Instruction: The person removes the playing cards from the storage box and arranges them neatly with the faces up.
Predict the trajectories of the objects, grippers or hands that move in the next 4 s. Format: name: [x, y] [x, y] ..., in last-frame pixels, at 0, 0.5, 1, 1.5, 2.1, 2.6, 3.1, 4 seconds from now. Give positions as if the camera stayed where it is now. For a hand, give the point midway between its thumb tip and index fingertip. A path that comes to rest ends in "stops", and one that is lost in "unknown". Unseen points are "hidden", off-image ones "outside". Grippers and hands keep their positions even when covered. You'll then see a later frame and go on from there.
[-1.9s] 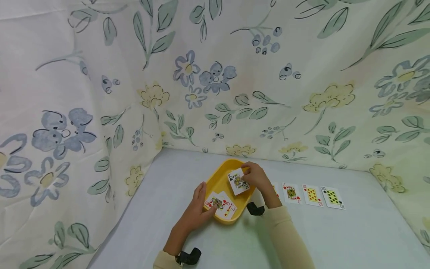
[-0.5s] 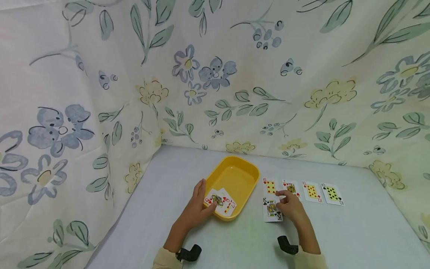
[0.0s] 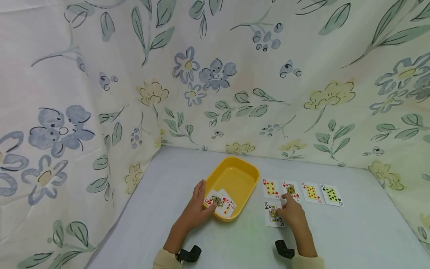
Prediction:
right hand: [281, 206] [282, 206] [281, 206] [278, 201] [247, 178] [225, 181] [217, 189] [218, 196]

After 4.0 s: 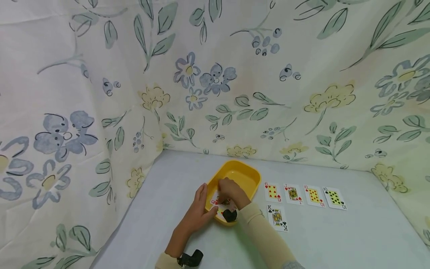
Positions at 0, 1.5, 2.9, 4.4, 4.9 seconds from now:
queen of hearts card: [222, 200] [243, 189] [297, 217] stops
right hand: [219, 199] [242, 181] [300, 210] [286, 195] [252, 185]

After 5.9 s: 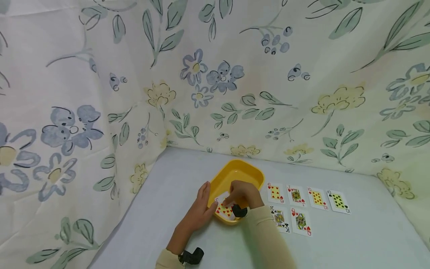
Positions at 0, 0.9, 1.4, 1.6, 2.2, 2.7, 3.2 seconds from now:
seven of hearts card: [225, 210] [227, 204] [227, 203] [228, 202] [231, 199] [232, 195] [248, 189]
right hand: [228, 201] [231, 202] [232, 202] [231, 200] [233, 195] [235, 191] [252, 185]

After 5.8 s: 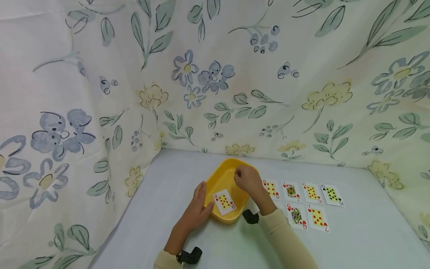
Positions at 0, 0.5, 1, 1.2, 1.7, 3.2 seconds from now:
right hand: [238, 179] [223, 190] [218, 199] [220, 201] [224, 194] unknown

